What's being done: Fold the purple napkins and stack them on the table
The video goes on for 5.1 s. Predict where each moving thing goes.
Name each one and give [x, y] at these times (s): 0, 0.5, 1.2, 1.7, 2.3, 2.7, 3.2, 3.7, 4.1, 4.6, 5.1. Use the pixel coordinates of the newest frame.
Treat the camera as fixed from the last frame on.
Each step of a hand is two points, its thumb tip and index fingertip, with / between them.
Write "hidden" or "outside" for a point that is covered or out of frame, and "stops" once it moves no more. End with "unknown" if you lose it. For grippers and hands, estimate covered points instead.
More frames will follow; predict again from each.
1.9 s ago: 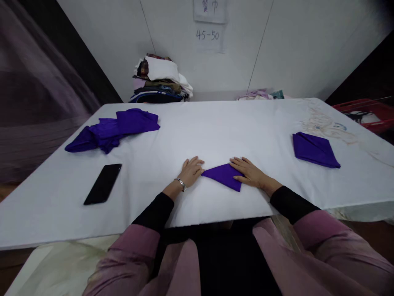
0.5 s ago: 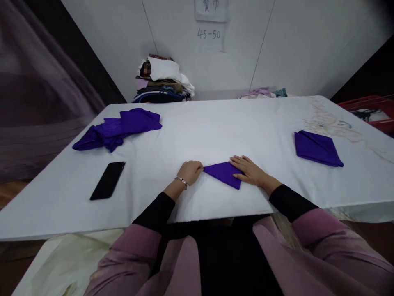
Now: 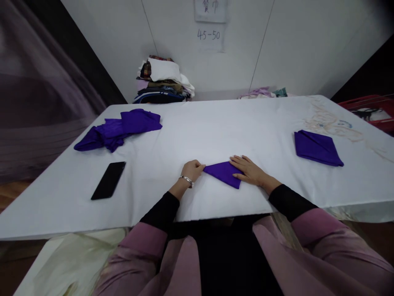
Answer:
left hand: [204, 165]/[202, 170] [202, 166]/[204, 167] [204, 168]/[204, 170] [196, 167]/[199, 167] [203, 166]/[203, 169] [204, 170]/[202, 174] [202, 169]/[202, 173] [199, 171]/[202, 172] [197, 171]/[201, 167] [204, 170]/[207, 168] [200, 168]/[205, 168]

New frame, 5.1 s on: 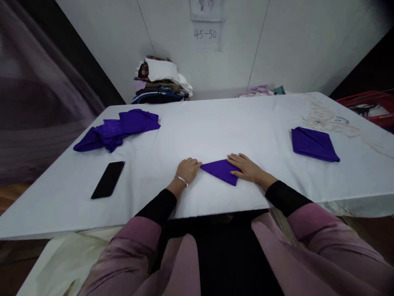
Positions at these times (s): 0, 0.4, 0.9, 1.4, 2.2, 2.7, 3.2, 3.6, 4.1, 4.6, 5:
purple napkin folded into a triangle: [222, 170] [227, 170] [227, 170] [227, 170] [227, 170] [227, 170] [230, 166] [238, 169] [238, 169] [238, 169] [236, 173]
left hand: [198, 166]/[203, 166] [191, 161]/[195, 158] [224, 184]/[216, 166] [219, 180]/[208, 165] [233, 178]/[222, 162] unknown

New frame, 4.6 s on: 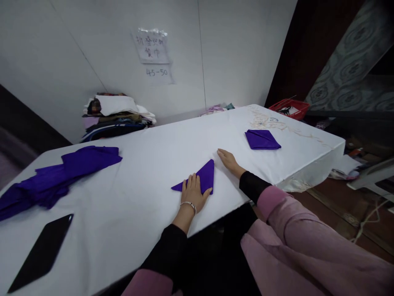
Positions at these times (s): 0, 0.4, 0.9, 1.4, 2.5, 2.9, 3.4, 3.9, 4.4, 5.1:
purple napkin folded into a triangle: [202, 178] [203, 179] [200, 181] [192, 175] [180, 167] [184, 162] [192, 161] [189, 165] stops
right hand: [217, 152]/[216, 150] [208, 174]/[209, 168] [205, 173]/[204, 155] [195, 165]/[191, 161] [195, 166]/[193, 158] [195, 162]/[195, 157] [200, 160]/[198, 150] [193, 182]/[189, 169] [193, 180]/[190, 167] [182, 165]/[177, 163]

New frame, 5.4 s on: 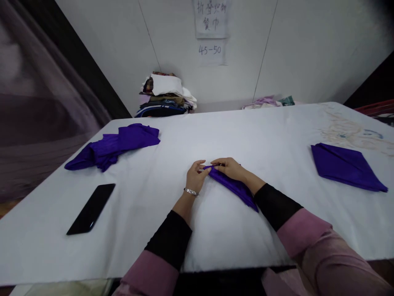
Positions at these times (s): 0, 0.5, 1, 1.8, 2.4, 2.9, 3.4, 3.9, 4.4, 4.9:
left hand: [211, 169]/[206, 162] [209, 171]/[204, 162] [210, 170]/[204, 160] [209, 170]/[208, 172] [208, 168]/[207, 169] [210, 168]/[209, 169] [208, 166]/[207, 168] [208, 169]/[206, 172] [207, 174]/[206, 179] [247, 182]/[244, 168]
right hand: [215, 168]/[209, 164] [214, 171]/[209, 167] [214, 171]/[208, 165] [216, 167]/[215, 163] [217, 169]/[218, 165] [219, 167]/[219, 167] [224, 164]/[223, 165] [238, 166]/[237, 160] [235, 204]/[235, 181] [233, 204]/[232, 180]

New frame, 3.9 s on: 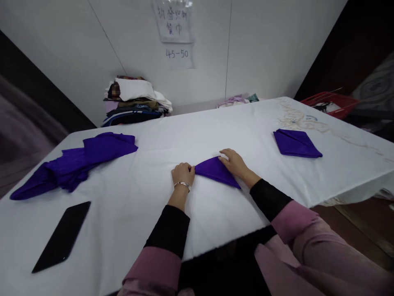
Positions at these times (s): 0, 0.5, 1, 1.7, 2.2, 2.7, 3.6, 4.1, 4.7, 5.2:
left hand: [193, 166]/[191, 169] [193, 171]/[192, 176] [228, 170]/[224, 159] [207, 166]/[198, 157] [206, 167]/[198, 158] [204, 166]/[197, 159] [220, 169]/[211, 159] [222, 170]/[212, 159] [220, 170]/[212, 158] [214, 173]/[209, 161]
right hand: [219, 158]/[217, 153] [221, 191]/[219, 172] [219, 192]/[216, 171] [220, 192]/[219, 170] [205, 180]/[207, 161] [208, 182]/[209, 162] [210, 181]/[208, 162] [234, 197]/[231, 176] [226, 181]/[225, 159] [210, 175]/[210, 160]

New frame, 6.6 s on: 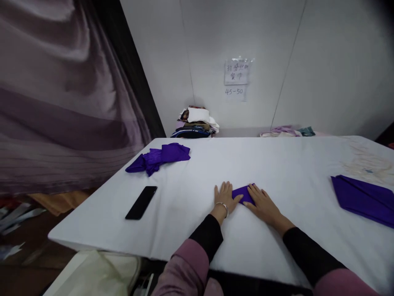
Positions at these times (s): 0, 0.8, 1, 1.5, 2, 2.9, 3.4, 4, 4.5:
purple napkin folded into a triangle: [244, 195] [248, 193] [248, 193] [258, 206] stops
right hand: [244, 203]/[247, 187] [244, 201]/[247, 184] [244, 201]/[245, 185] [242, 212]/[237, 189] [264, 221]/[259, 197] [255, 215]/[253, 194] [259, 211]/[258, 189] [239, 201]/[239, 187] [239, 201]/[239, 187]

